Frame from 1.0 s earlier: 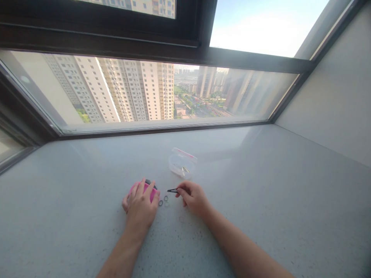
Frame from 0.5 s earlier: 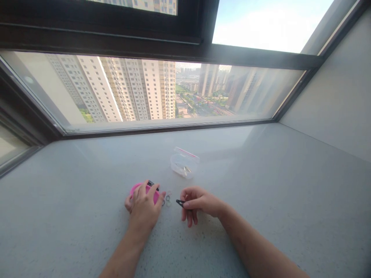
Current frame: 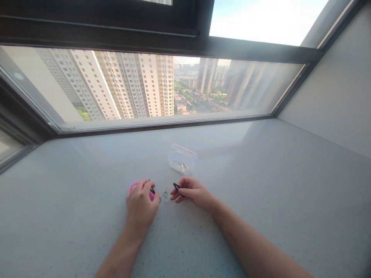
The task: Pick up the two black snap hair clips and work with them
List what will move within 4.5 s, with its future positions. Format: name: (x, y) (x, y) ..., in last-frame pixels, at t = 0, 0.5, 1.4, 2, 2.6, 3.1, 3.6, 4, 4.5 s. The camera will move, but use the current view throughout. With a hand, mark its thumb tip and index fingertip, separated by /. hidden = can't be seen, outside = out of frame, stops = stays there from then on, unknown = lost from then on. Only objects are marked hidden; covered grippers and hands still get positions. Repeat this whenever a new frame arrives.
black snap hair clip: (178, 189) (177, 187) (179, 183) (175, 193) (173, 192) (179, 180) (175, 183) (176, 184) (174, 187)
black snap hair clip: (152, 190) (152, 186) (153, 188) (158, 183) (163, 186) stops
left hand: (155, 191)/(155, 188) (148, 192)/(150, 184) (150, 187)/(156, 185) (159, 187)/(152, 174) (165, 191)/(166, 191) (168, 190)/(169, 189) (170, 192)/(169, 189) (169, 191)/(168, 189) (168, 189)/(166, 185)
right hand: (178, 191)/(179, 190) (177, 189)/(179, 188) (178, 184)/(179, 187) (180, 191)/(175, 189) (175, 194)/(173, 191) (178, 188)/(176, 185) (175, 190)/(177, 187) (173, 195)/(178, 188) (173, 197)/(170, 188)

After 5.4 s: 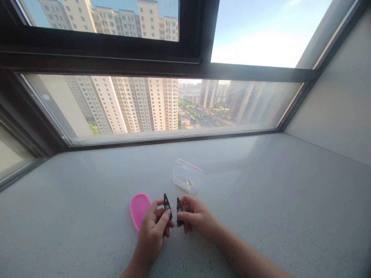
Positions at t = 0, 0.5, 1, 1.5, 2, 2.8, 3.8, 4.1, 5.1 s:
black snap hair clip: (179, 210) (178, 208) (178, 208) (181, 204) (182, 201) (178, 204) (180, 201) (179, 205) (176, 207)
left hand: (172, 209)/(170, 204) (174, 210)/(172, 208) (176, 212)/(176, 210) (173, 208)/(172, 205) (166, 204)/(167, 206) (170, 207)/(162, 198) (172, 209)/(163, 191) stops
right hand: (176, 214)/(178, 209) (175, 219)/(176, 205) (176, 219)/(178, 212) (180, 211)/(179, 206) (183, 201)/(182, 207) (180, 215)/(178, 193) (179, 213)/(178, 189) (180, 218)/(177, 192) (179, 220)/(171, 198)

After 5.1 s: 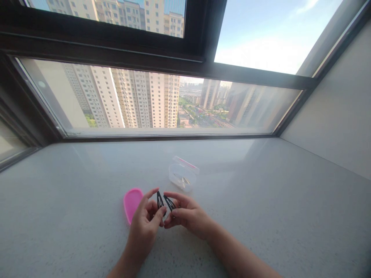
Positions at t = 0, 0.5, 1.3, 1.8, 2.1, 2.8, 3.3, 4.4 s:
black snap hair clip: (170, 204) (170, 217) (173, 202) (172, 203) (171, 204) stops
right hand: (172, 216)/(166, 194) (165, 230)/(157, 208) (170, 213)/(170, 192) (170, 214)/(169, 194) (170, 215)/(168, 194) (170, 213)/(164, 199) (171, 208)/(166, 197) (171, 215)/(167, 195)

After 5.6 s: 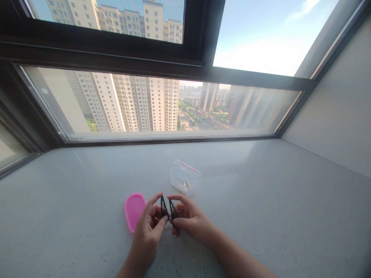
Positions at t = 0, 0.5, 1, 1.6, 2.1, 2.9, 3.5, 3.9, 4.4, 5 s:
right hand: (172, 224)/(169, 199) (172, 225)/(169, 199) (173, 221)/(170, 197) (175, 216)/(170, 199) (175, 218)/(170, 199) (174, 222)/(170, 199) (174, 222)/(169, 199) (171, 224)/(167, 210) (172, 224)/(170, 214) (172, 223)/(170, 214)

